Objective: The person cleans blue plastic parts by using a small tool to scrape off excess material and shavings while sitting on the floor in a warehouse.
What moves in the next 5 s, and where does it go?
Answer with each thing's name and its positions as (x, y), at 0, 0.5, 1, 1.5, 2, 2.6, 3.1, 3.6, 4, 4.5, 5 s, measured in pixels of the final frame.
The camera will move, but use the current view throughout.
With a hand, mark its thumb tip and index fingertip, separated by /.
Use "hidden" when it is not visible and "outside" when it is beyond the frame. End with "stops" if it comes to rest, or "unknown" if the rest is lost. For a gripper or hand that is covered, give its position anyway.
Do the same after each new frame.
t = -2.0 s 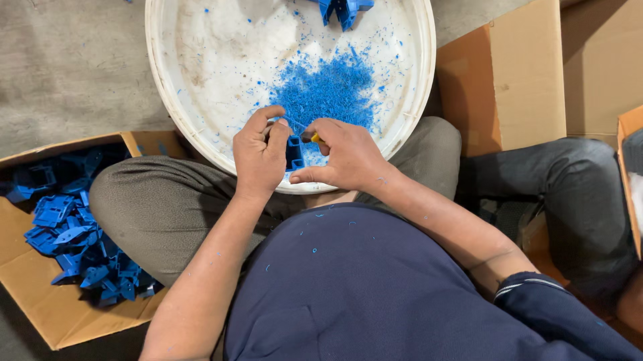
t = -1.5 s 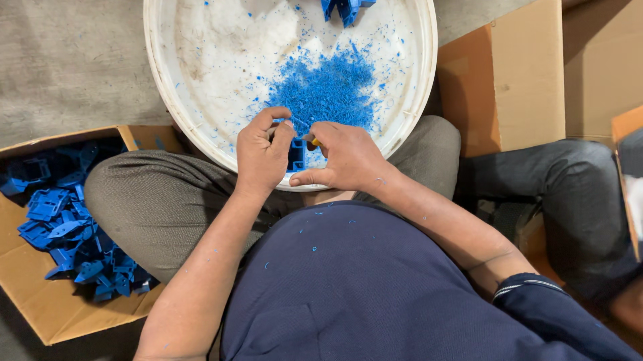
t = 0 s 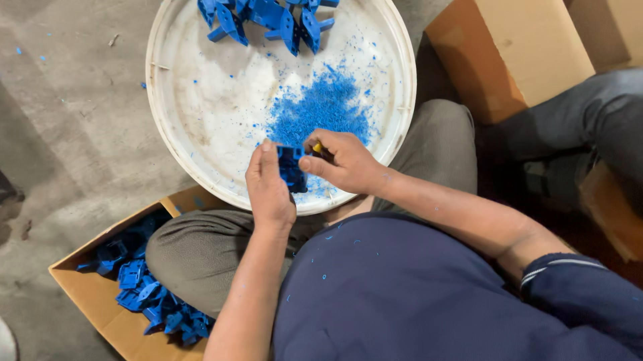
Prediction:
yellow-handled scraping tool: (318, 148) (313, 152) (312, 152) (310, 154) (312, 156) (316, 168) (310, 161) (313, 163) (314, 160) (312, 163) (313, 169)
left hand: (264, 144)/(281, 150) (275, 143)/(286, 156) (278, 145)/(287, 157) (281, 144)/(286, 160) (283, 146)/(288, 163) (261, 149)/(278, 165) (271, 150)/(282, 167) (272, 150)/(281, 167) (279, 150)/(280, 167) (285, 170)/(280, 166) (285, 169)/(278, 166)
right hand: (301, 166)/(310, 154) (294, 190)/(318, 160) (294, 189)/(317, 159) (295, 190)/(321, 163) (295, 190)/(320, 164) (295, 182)/(320, 174) (294, 184)/(314, 162) (296, 182)/(319, 166) (295, 181)/(316, 166) (293, 188)/(321, 171) (292, 181)/(321, 174)

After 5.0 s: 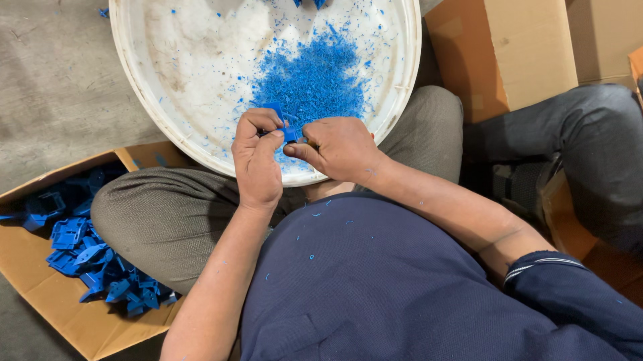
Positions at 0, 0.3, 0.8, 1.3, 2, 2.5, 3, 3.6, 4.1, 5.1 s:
blue plastic part: (281, 125) (283, 132) (287, 148) (286, 147) (288, 150) (286, 146) (287, 145) (282, 141) (274, 133) (273, 133)
left hand: (279, 137)/(273, 132) (272, 124)/(273, 125) (275, 118)/(278, 137) (274, 117)/(277, 136) (277, 118)/(279, 138) (275, 116)/(275, 137) (273, 114)/(274, 135) (265, 109)/(269, 131) (241, 117)/(246, 118) (243, 119)/(250, 118)
right hand: (285, 152)/(316, 149) (287, 153)/(310, 139) (286, 187)/(309, 142) (284, 185)/(306, 141) (286, 190)/(310, 146) (283, 183)/(307, 144) (283, 182)/(310, 144) (282, 179)/(315, 151) (285, 162)/(311, 145) (285, 156)/(315, 156)

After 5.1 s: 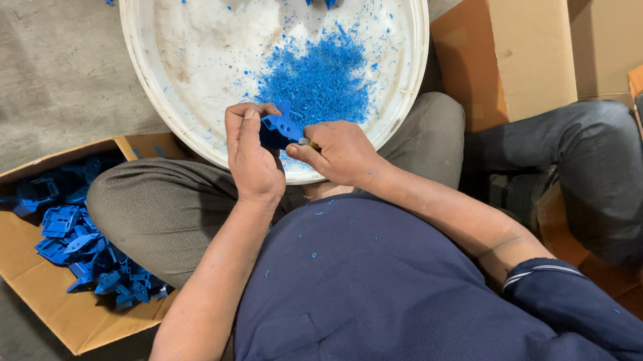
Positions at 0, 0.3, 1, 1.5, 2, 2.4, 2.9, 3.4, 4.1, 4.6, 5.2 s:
blue plastic part: (279, 129) (283, 141) (283, 143) (282, 138) (284, 138) (285, 137) (286, 143) (291, 149) (289, 139) (291, 140) (295, 157)
yellow-handled scraping tool: (313, 146) (308, 121) (300, 150) (308, 137) (310, 137) (311, 140) (310, 140) (313, 149) (311, 146) (316, 144) (308, 141)
left hand: (250, 113)/(257, 113) (260, 108)/(269, 122) (265, 108)/(267, 127) (258, 107)/(262, 125) (259, 106)/(262, 129) (261, 103)/(263, 128) (265, 105)/(265, 130) (285, 110)/(276, 132) (270, 105)/(276, 118) (274, 116)/(285, 109) (283, 128)/(284, 115)
right hand: (289, 153)/(318, 154) (309, 116)/(313, 118) (299, 145)/(309, 147) (287, 165)/(308, 142) (289, 165)/(316, 142) (288, 164)/(311, 140) (288, 175)/(310, 139) (287, 181)/(318, 153) (289, 172)/(308, 147) (298, 153)/(312, 146) (291, 193)/(306, 141)

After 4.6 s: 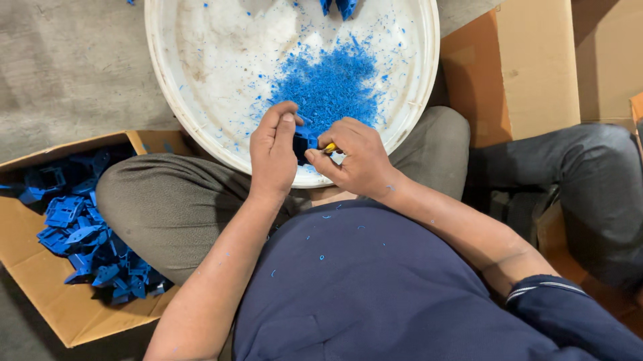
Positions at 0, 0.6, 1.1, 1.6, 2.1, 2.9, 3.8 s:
blue plastic part: (303, 142) (306, 159) stops
left hand: (288, 118)/(299, 112) (297, 130)/(298, 117) (301, 134)/(302, 122) (297, 132)/(302, 124) (295, 129)/(302, 123) (292, 116)/(290, 121) (296, 122)/(293, 119)
right hand: (310, 154)/(325, 148) (301, 193)/(319, 143) (299, 199)/(320, 145) (300, 197)/(323, 149) (301, 197)/(326, 155) (301, 194)/(318, 148) (298, 192)/(324, 149)

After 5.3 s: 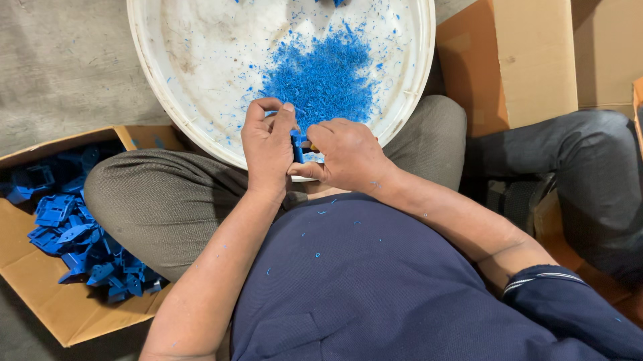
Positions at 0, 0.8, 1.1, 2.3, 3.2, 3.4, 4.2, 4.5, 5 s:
blue plastic part: (298, 146) (298, 142) (299, 141) (303, 145) (302, 144) (303, 146) (295, 134) (290, 122) (290, 120)
yellow-handled scraping tool: (314, 146) (316, 152) (317, 155) (318, 129) (316, 138) (317, 137) (317, 147) (321, 133) (319, 139)
left hand: (288, 108)/(283, 108) (286, 103)/(280, 106) (284, 103)/(275, 106) (290, 113)/(293, 137) (294, 111)/(297, 132) (296, 112)/(297, 136) (281, 107)/(281, 125) (284, 126)/(280, 128) (290, 133)/(285, 131)
right hand: (290, 174)/(320, 149) (293, 169)/(323, 153) (291, 169)/(326, 157) (295, 179)/(318, 133) (294, 178)/(321, 144) (295, 179)/(319, 141) (297, 156)/(323, 156) (299, 155)/(322, 144) (295, 151)/(325, 148)

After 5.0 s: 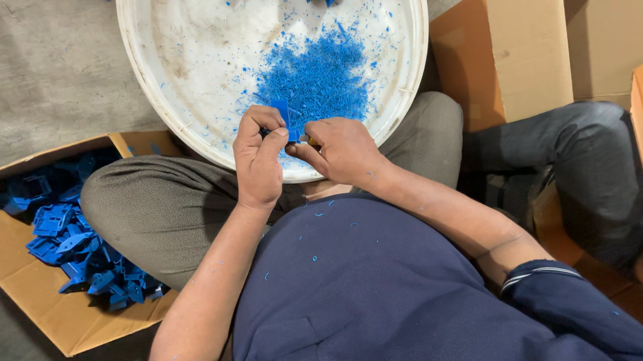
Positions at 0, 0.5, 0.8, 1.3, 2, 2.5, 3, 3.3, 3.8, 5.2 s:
blue plastic part: (281, 122) (281, 123) (283, 133) (278, 143) (281, 144) (283, 147) (300, 136) stops
yellow-handled scraping tool: (311, 140) (310, 140) (310, 150) (311, 152) (311, 151) (305, 149) (330, 122) (327, 132) (318, 133) (318, 153)
left hand: (282, 135)/(277, 133) (282, 134)/(277, 133) (276, 115)/(272, 123) (258, 106)/(261, 134) (263, 107)/(266, 136) (265, 107)/(267, 135) (296, 108)/(297, 113) (296, 105)/(295, 118) (293, 109)/(290, 125) (287, 104)/(285, 125)
right hand: (288, 153)/(318, 149) (287, 151)/(319, 150) (290, 159)/(315, 157) (295, 153)/(294, 147) (294, 156)/(295, 150) (294, 158)/(296, 141) (335, 126)/(320, 114) (304, 170)/(319, 130) (296, 175)/(315, 138) (294, 172)/(325, 155)

